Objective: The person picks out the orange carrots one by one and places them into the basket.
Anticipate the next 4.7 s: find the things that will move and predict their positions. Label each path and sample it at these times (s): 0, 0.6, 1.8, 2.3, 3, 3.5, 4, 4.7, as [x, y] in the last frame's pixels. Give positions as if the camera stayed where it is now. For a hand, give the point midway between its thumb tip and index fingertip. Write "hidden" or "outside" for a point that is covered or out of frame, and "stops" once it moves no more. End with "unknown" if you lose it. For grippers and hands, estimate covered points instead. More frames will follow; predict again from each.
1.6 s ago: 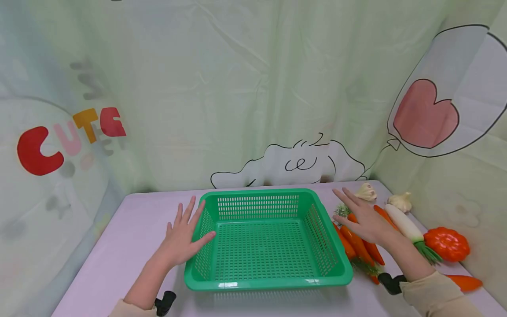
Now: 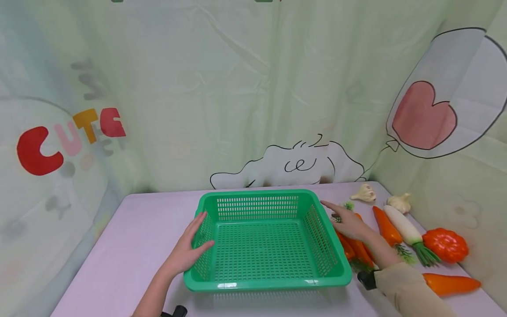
orange carrot with green leaves: hidden hidden hidden hidden [319, 202] [331, 210] [334, 207] [320, 214]

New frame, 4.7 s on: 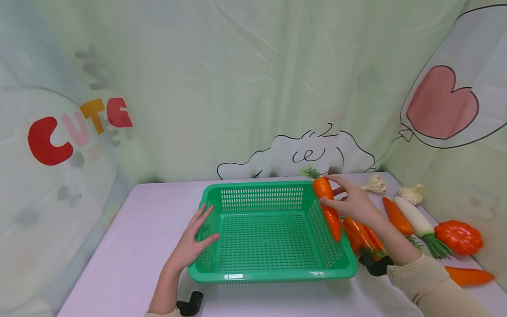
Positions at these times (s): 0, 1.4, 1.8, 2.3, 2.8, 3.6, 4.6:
orange carrot with green leaves: [328, 206] [275, 233] [259, 234] [239, 237] [226, 238] [241, 246] [248, 238]
right hand: [333, 187] [283, 213] [268, 216] [247, 219] [235, 221] [234, 233] [256, 240]

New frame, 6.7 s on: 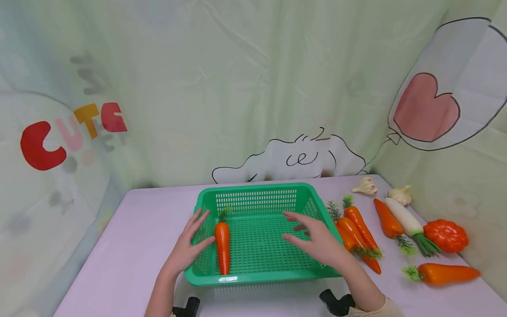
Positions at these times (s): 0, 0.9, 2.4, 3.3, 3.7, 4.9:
orange carrot with green leaves: [360, 226] [360, 226] [360, 226] [364, 219] [362, 216] [330, 214]
right hand: [293, 223] [349, 206] [367, 217] [369, 206] [369, 201] [339, 197]

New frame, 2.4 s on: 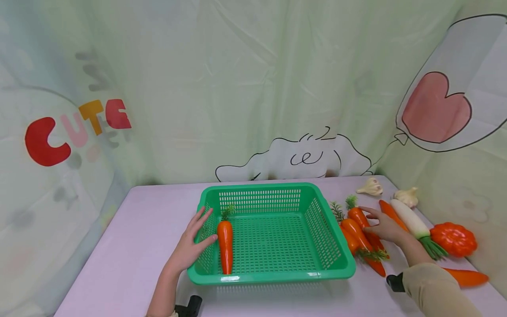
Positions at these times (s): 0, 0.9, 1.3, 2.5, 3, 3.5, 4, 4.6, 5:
orange carrot with green leaves: [365, 227] [370, 220] [367, 218] [335, 215] [309, 221] [286, 226] [272, 229] [252, 232] [250, 236]
right hand: [373, 218] [375, 208] [375, 203] [345, 197] [321, 205] [297, 209] [280, 215] [261, 216] [258, 222]

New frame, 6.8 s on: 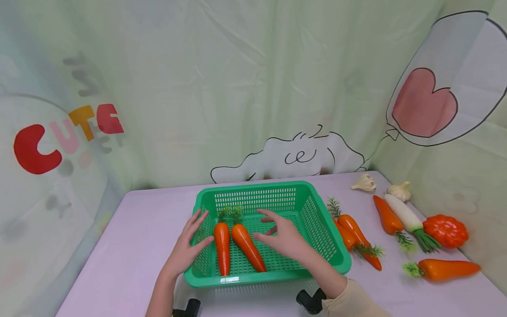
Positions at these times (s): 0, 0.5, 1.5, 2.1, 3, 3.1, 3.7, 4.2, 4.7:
orange carrot with dark green leaves: [358, 237] [358, 237] [358, 237] [358, 237] [358, 237] [358, 237] [360, 236] [361, 226] [351, 217]
right hand: [266, 222] [292, 219] [348, 209] [359, 210] [361, 224] [362, 225] [364, 222] [367, 210] [358, 199]

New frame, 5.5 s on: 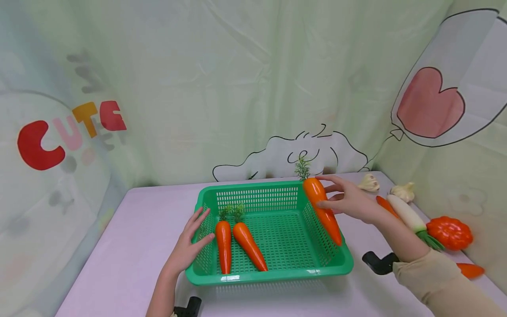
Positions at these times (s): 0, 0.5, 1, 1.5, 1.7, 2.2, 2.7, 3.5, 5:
orange carrot with dark green leaves: [322, 209] [292, 208] [264, 219] [248, 231] [246, 233] [240, 239] [242, 244] stops
right hand: [328, 190] [297, 191] [269, 203] [252, 217] [249, 221] [242, 226] [246, 216] [286, 191] [351, 204]

